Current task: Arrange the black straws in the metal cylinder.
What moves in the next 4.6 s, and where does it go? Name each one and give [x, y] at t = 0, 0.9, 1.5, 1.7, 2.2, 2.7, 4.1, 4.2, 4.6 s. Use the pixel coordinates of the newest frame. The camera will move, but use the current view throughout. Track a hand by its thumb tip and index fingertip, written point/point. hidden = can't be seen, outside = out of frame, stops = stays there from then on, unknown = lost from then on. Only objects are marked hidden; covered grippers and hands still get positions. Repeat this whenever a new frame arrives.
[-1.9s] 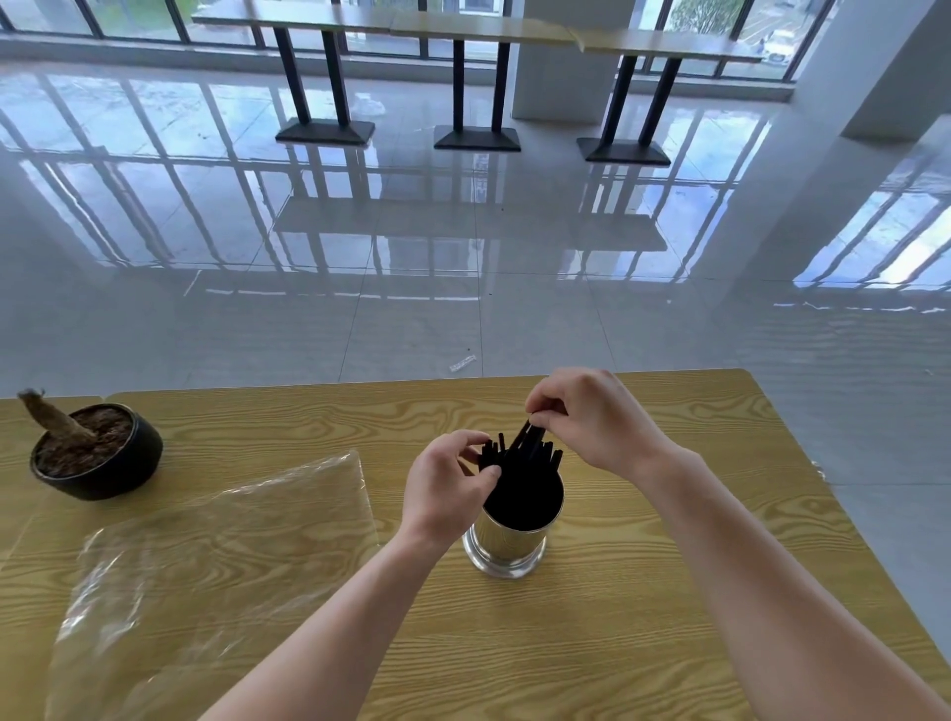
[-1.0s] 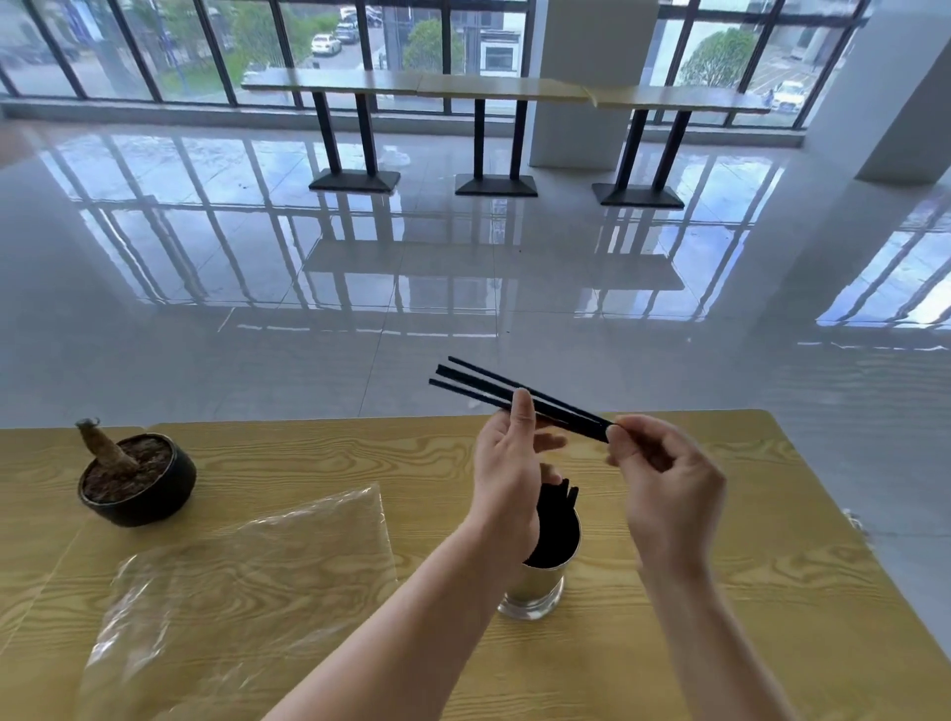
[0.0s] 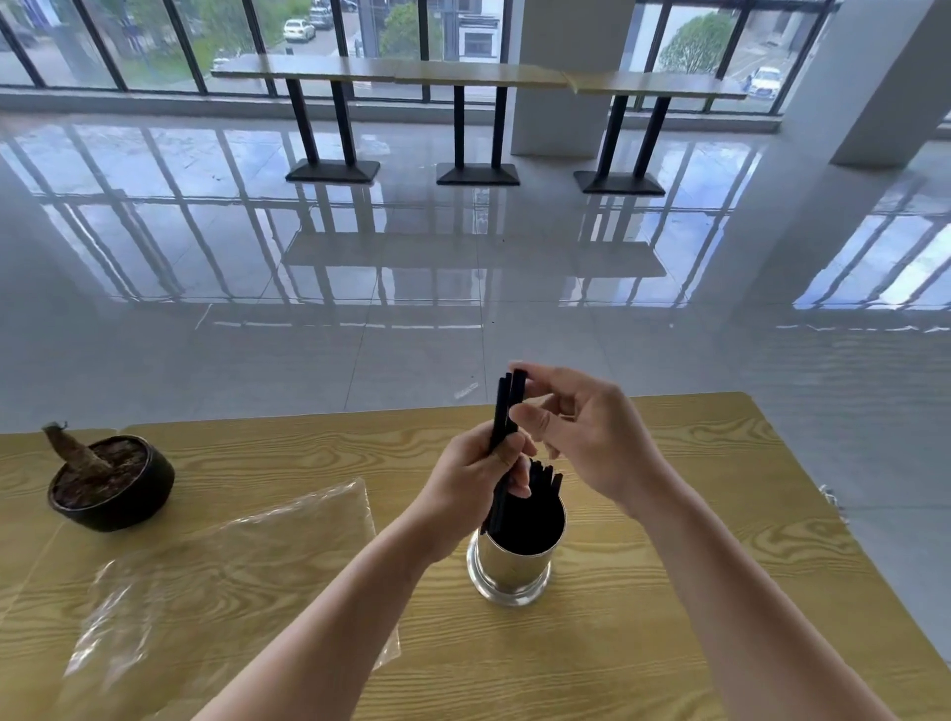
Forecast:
large bundle of black straws: [535, 494] [535, 494] [520, 486] [521, 485] [515, 487] [519, 486] [551, 488] stops
small bunch of black straws: [504, 443] [566, 485] hidden hidden hidden hidden hidden hidden hidden
small bunch of black straws: hidden hidden hidden hidden hidden hidden [491, 451] [496, 462] [558, 456]
left hand: [513, 437]/[529, 456] [471, 486]/[467, 468] [494, 484]/[484, 463] [499, 477]/[491, 462] [496, 471]/[493, 466] [497, 471]/[496, 466] [422, 421]/[416, 418] [427, 444]/[422, 440] [456, 499]/[444, 477]
right hand: [512, 413]/[509, 365] [570, 455]/[569, 441] [542, 500]/[546, 476] [544, 499]/[548, 476] [540, 496]/[539, 478] [541, 497]/[546, 473] [513, 447]/[451, 458] [527, 416]/[468, 434] [526, 420]/[522, 462]

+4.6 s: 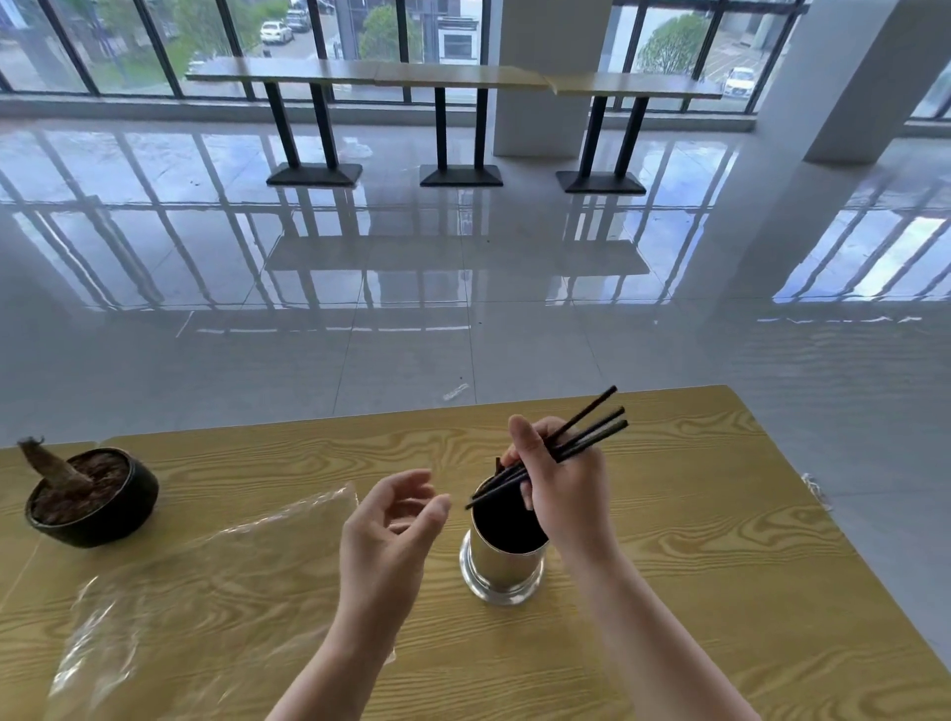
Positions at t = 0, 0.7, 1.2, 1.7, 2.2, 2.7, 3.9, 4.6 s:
large bundle of black straws: [505, 498] [514, 485] [520, 486] [517, 485] [511, 484] [507, 488] [518, 491] [518, 491]
single black straw: hidden hidden hidden hidden hidden hidden [491, 413] [531, 452]
left hand: [447, 500]/[434, 479] [513, 459]/[510, 464] [510, 479]/[500, 486] [506, 482]/[495, 488] [496, 486]/[484, 448] [494, 488]/[489, 444] [473, 392]/[485, 405] [530, 490]/[529, 475]
right hand: [515, 418]/[512, 460] [518, 503]/[525, 485] [544, 490]/[557, 454] [542, 479]/[544, 461] [524, 469]/[528, 438] [512, 456]/[509, 454] [560, 464]/[566, 450] [528, 455]/[527, 447]

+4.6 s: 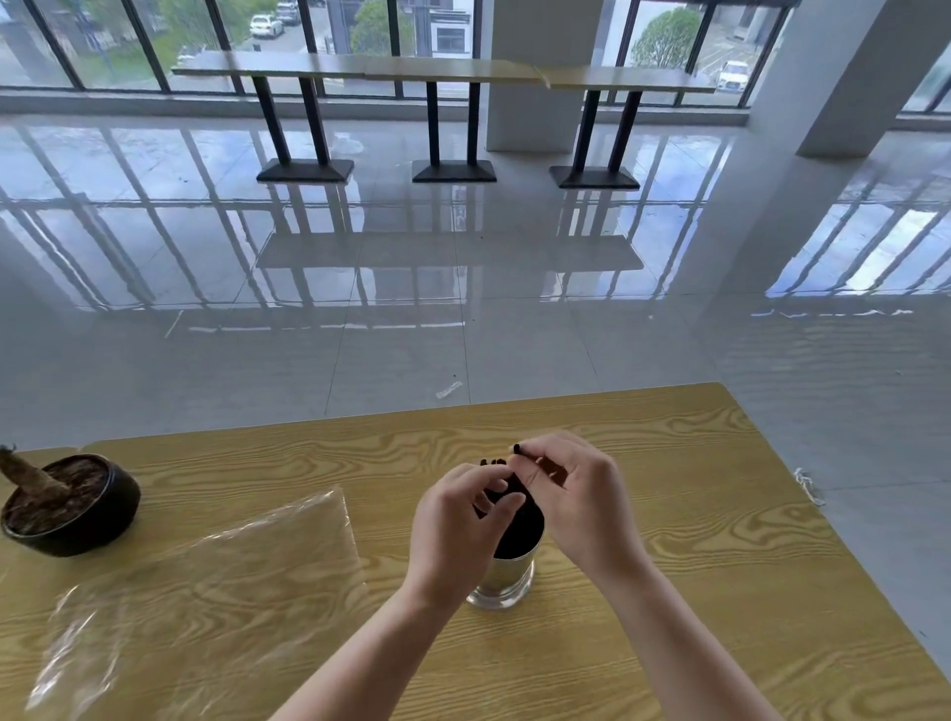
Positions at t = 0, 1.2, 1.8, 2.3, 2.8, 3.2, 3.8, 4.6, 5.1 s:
small bunch of black straws: hidden hidden [501, 440] [546, 377] [488, 436] [482, 435] [522, 432] [513, 410] [546, 465]
left hand: [517, 496]/[515, 480] [473, 520]/[465, 458] [471, 518]/[465, 456] [476, 490]/[480, 481] [466, 410]/[482, 415] [491, 415]/[500, 427] [489, 427]/[495, 419] [470, 422]/[474, 426] [429, 487]/[425, 469]
right hand: [514, 460]/[513, 452] [493, 448]/[482, 446] [501, 405]/[501, 408] [608, 329]/[607, 325] [577, 468]/[573, 463] [500, 447]/[494, 412] [523, 379]/[511, 374] [546, 371]/[542, 372] [559, 425]/[559, 426]

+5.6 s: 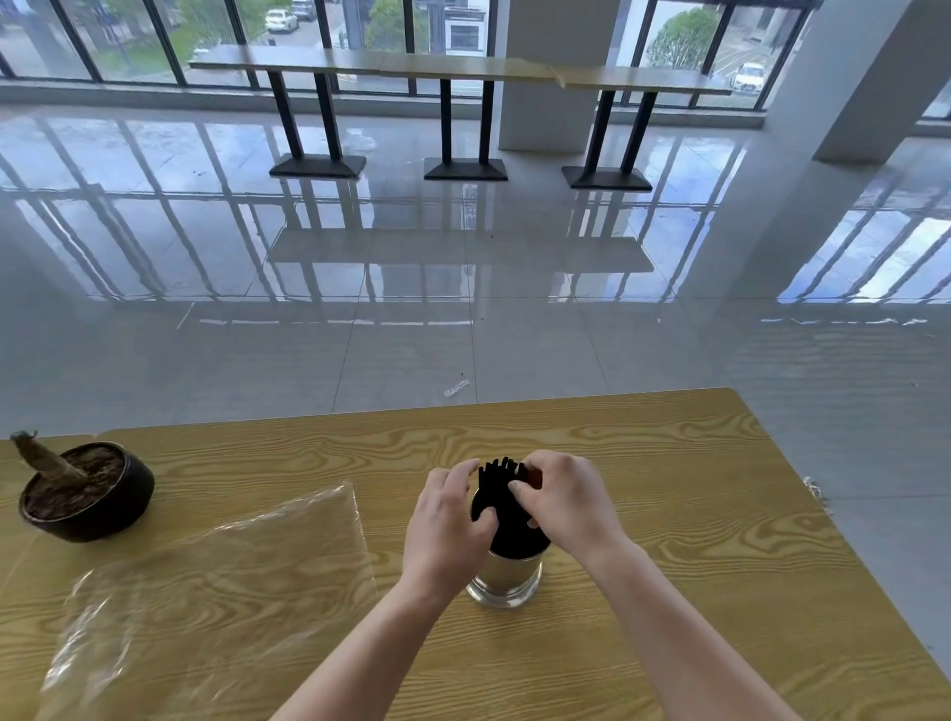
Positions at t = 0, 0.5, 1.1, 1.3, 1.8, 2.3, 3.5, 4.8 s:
left hand: [490, 502]/[475, 452] [499, 506]/[476, 464] [490, 470]/[495, 461] [492, 470]/[474, 444] [499, 477]/[488, 437] [497, 488]/[488, 445] [480, 487]/[477, 516] [481, 497]/[457, 451]
right hand: [515, 478]/[520, 484] [543, 531]/[564, 487] [504, 484]/[505, 469] [498, 489]/[506, 450] [508, 490]/[521, 435] [514, 487]/[512, 455] [520, 478]/[524, 495] [503, 495]/[512, 451]

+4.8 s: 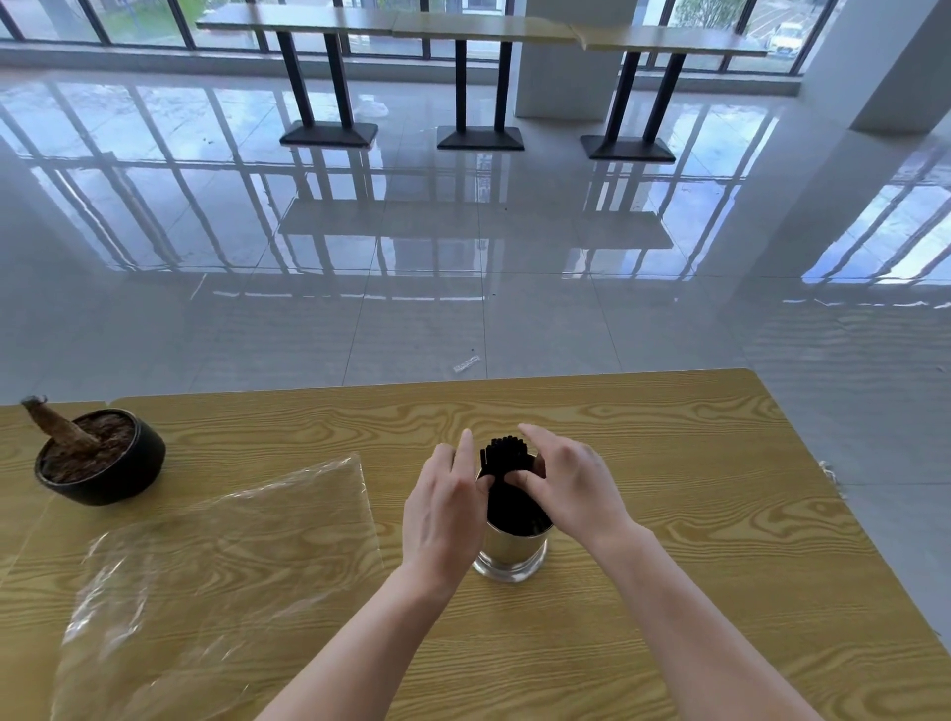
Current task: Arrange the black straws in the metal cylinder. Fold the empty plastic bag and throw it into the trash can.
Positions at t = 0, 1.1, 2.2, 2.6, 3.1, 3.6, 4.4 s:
left hand: [488, 474]/[464, 426] [498, 484]/[472, 431] [500, 493]/[477, 439] [498, 490]/[473, 435] [483, 490]/[460, 436] [385, 522]/[364, 463] [119, 675]/[75, 650]
right hand: [509, 472]/[520, 428] [513, 470]/[527, 402] [517, 472]/[544, 432] [515, 475]/[543, 430] [509, 481]/[542, 431] [537, 475]/[548, 422] [362, 578]/[393, 564]

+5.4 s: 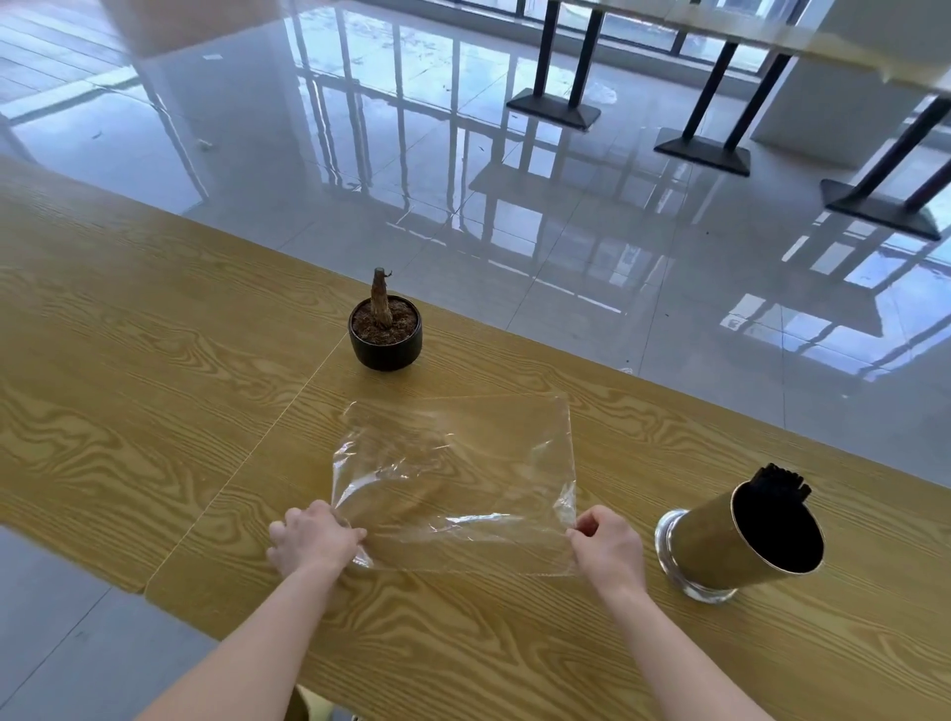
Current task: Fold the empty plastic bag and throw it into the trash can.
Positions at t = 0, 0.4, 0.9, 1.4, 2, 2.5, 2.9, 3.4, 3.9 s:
clear plastic bag: [458, 485] [458, 485] [389, 473] [394, 475] [368, 502] [205, 694] outside outside outside
left hand: [364, 526]/[332, 524] [360, 527]/[350, 515] [365, 543]/[374, 520] [371, 514]/[374, 513] [326, 559]/[340, 545] outside outside outside outside
right hand: [572, 532]/[574, 536] [584, 511]/[582, 513] [420, 491]/[423, 499] [374, 552]/[356, 536] [432, 508]/[436, 473] [282, 628]/[276, 606] outside outside outside

